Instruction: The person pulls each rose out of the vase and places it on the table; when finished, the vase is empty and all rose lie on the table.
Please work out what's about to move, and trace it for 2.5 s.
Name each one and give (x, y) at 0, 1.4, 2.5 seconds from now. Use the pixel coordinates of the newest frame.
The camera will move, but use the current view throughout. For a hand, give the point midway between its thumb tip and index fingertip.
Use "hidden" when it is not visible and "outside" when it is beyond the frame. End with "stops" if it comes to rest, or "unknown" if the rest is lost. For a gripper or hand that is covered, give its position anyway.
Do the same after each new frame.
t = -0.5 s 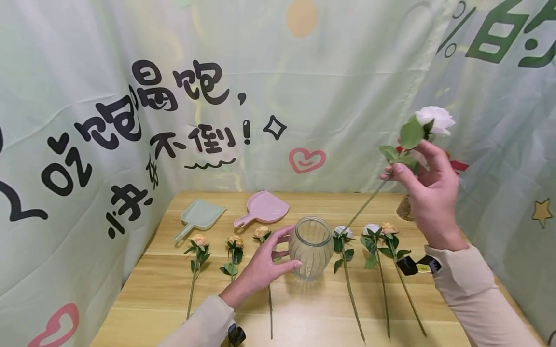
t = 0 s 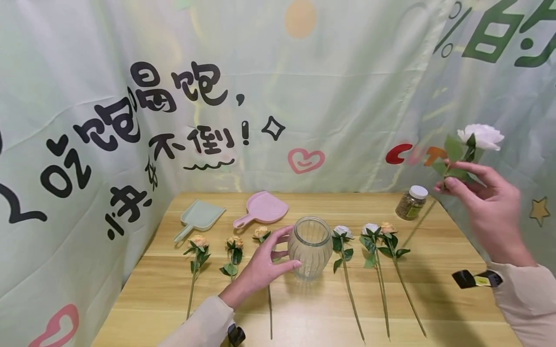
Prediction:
white rose with long stem: (455, 169) (435, 250) (440, 249)
right hand: (455, 175) (441, 248) (403, 256)

